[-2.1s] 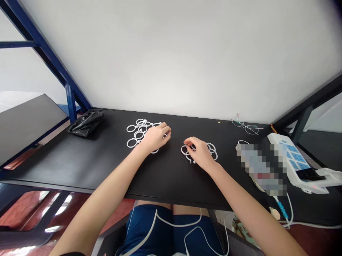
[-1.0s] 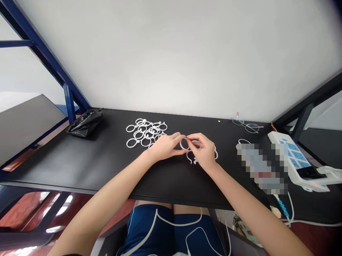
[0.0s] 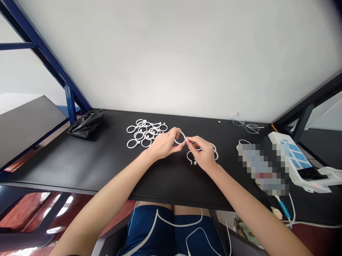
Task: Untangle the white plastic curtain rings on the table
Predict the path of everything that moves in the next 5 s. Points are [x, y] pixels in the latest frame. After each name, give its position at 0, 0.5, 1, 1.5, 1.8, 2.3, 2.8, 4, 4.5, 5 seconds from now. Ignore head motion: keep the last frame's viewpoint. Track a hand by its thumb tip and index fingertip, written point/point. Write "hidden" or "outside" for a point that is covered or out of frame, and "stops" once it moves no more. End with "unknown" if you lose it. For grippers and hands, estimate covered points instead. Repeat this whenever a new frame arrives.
white plastic curtain ring: [180, 138] [180, 138] [180, 138] [181, 140] [181, 140] [182, 141] [182, 142] [167, 134] [168, 135] hidden
left hand: [184, 144]/[180, 134] [185, 143]/[180, 134] [185, 143]/[181, 134] [186, 143]/[182, 136] [187, 144]/[182, 136] [187, 145]/[182, 137] [188, 146]/[182, 139] [173, 135]/[168, 131] [172, 136]/[165, 133] [178, 138]/[177, 138]
right hand: [188, 143]/[184, 141] [187, 143]/[184, 143] [188, 143]/[184, 141] [189, 144]/[189, 150] [190, 144]/[188, 149] [190, 146]/[189, 151] [190, 148]/[190, 154] [197, 142]/[196, 141] [196, 142]/[194, 144] [207, 133]/[207, 130]

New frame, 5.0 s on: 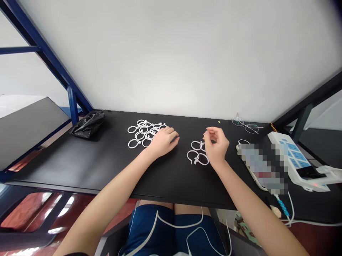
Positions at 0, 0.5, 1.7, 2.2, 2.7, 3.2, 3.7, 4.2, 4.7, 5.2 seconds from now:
white plastic curtain ring: [196, 146] [196, 146] [192, 145] [188, 144] [184, 144] [184, 144] [184, 143] [179, 177] [177, 171] [179, 158]
left hand: [178, 137]/[178, 138] [180, 139]/[179, 141] [183, 140]/[181, 142] [193, 150]/[189, 141] [187, 148]/[186, 140] [186, 148]/[187, 139] [182, 145]/[188, 140] [183, 143]/[186, 140] [174, 138]/[180, 136] [179, 139]/[183, 139]
right hand: [207, 133]/[206, 130] [201, 141]/[198, 138] [193, 139]/[194, 138] [191, 138]/[192, 141] [188, 138]/[191, 139] [189, 138]/[189, 137] [188, 139]/[189, 138] [186, 140]/[187, 140] [177, 166]/[177, 166] [181, 153]/[181, 156]

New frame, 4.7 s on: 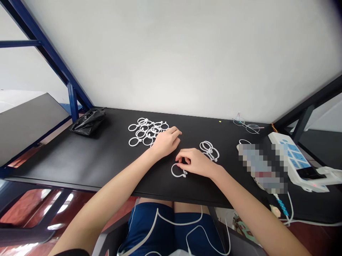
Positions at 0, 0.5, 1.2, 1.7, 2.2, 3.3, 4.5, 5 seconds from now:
white plastic curtain ring: [178, 170] [179, 157] [181, 136] [180, 138] [178, 139] [176, 139] [178, 139] [173, 134]
left hand: [175, 136]/[181, 135] [180, 138]/[184, 138] [182, 131]/[183, 134] [185, 133]/[185, 136] [181, 130]/[181, 141] [174, 126]/[179, 141] [182, 130]/[182, 140] [176, 133]/[174, 136]
right hand: [178, 165]/[177, 164] [182, 152]/[182, 155] [183, 145]/[185, 142] [185, 144]/[184, 146] [183, 148]/[184, 152] [182, 147]/[182, 153] [188, 145]/[191, 149] [194, 138]/[196, 143]

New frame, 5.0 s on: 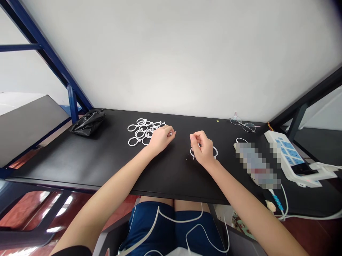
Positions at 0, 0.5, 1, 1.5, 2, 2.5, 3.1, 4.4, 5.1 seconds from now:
white plastic curtain ring: hidden hidden [203, 143] [199, 141] [198, 138] [191, 139] [188, 144] [181, 139] [179, 142]
left hand: [175, 132]/[173, 136] [171, 132]/[165, 135] [173, 131]/[170, 133] [178, 137]/[176, 139] [184, 146]/[184, 143] [188, 148]/[191, 131] [188, 148]/[190, 137] [185, 142]/[177, 138] [188, 148]/[183, 142]
right hand: [191, 137]/[193, 141] [195, 132]/[196, 135] [205, 141]/[201, 138] [202, 138]/[200, 138] [198, 135]/[195, 135] [188, 136]/[194, 133] [185, 140]/[187, 137] [185, 142]/[187, 137] [185, 143]/[184, 142]

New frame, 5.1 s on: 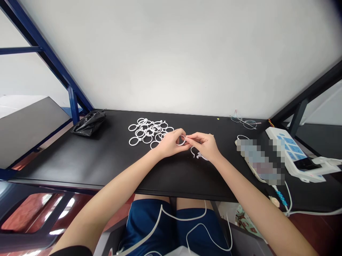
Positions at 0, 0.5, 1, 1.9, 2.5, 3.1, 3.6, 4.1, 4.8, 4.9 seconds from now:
left hand: [190, 145]/[185, 140] [191, 140]/[186, 135] [190, 140]/[186, 134] [192, 139]/[189, 136] [193, 141]/[188, 137] [193, 140]/[188, 139] [193, 140]/[188, 139] [193, 139]/[188, 140] [191, 142]/[186, 136] [187, 142]/[182, 135]
right hand: [187, 140]/[186, 140] [189, 136]/[187, 135] [193, 135]/[193, 141] [193, 136]/[193, 143] [193, 138]/[191, 143] [193, 139]/[190, 144] [193, 139]/[191, 144] [193, 139]/[191, 145] [197, 132]/[197, 133] [200, 129]/[202, 127]

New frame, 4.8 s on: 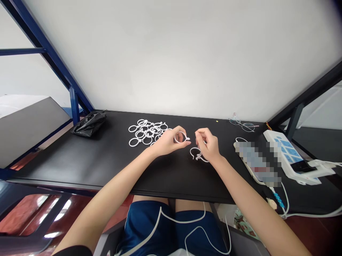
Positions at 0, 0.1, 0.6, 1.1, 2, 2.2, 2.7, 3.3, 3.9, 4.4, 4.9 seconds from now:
white plastic curtain ring: [181, 137] [178, 139] [170, 136] [170, 137] hidden hidden hidden hidden hidden hidden hidden
white plastic curtain ring: [206, 141] [205, 140] [204, 139] [198, 141] [199, 139] [198, 139] [193, 136] [187, 138] [180, 139] stops
left hand: [190, 144]/[185, 138] [186, 144]/[182, 137] [177, 141]/[172, 134] [176, 140]/[172, 133] [180, 143]/[178, 137] [178, 142]/[179, 137] [186, 146]/[181, 135] [188, 145]/[185, 137] stops
right hand: [196, 134]/[196, 135] [199, 131]/[201, 129] [202, 141]/[198, 132] [198, 142]/[190, 138] [197, 142]/[193, 140] [196, 141]/[195, 139] [192, 138]/[194, 137] [186, 142]/[191, 135] [186, 140]/[182, 136] [186, 140]/[186, 139] [187, 139]/[187, 140]

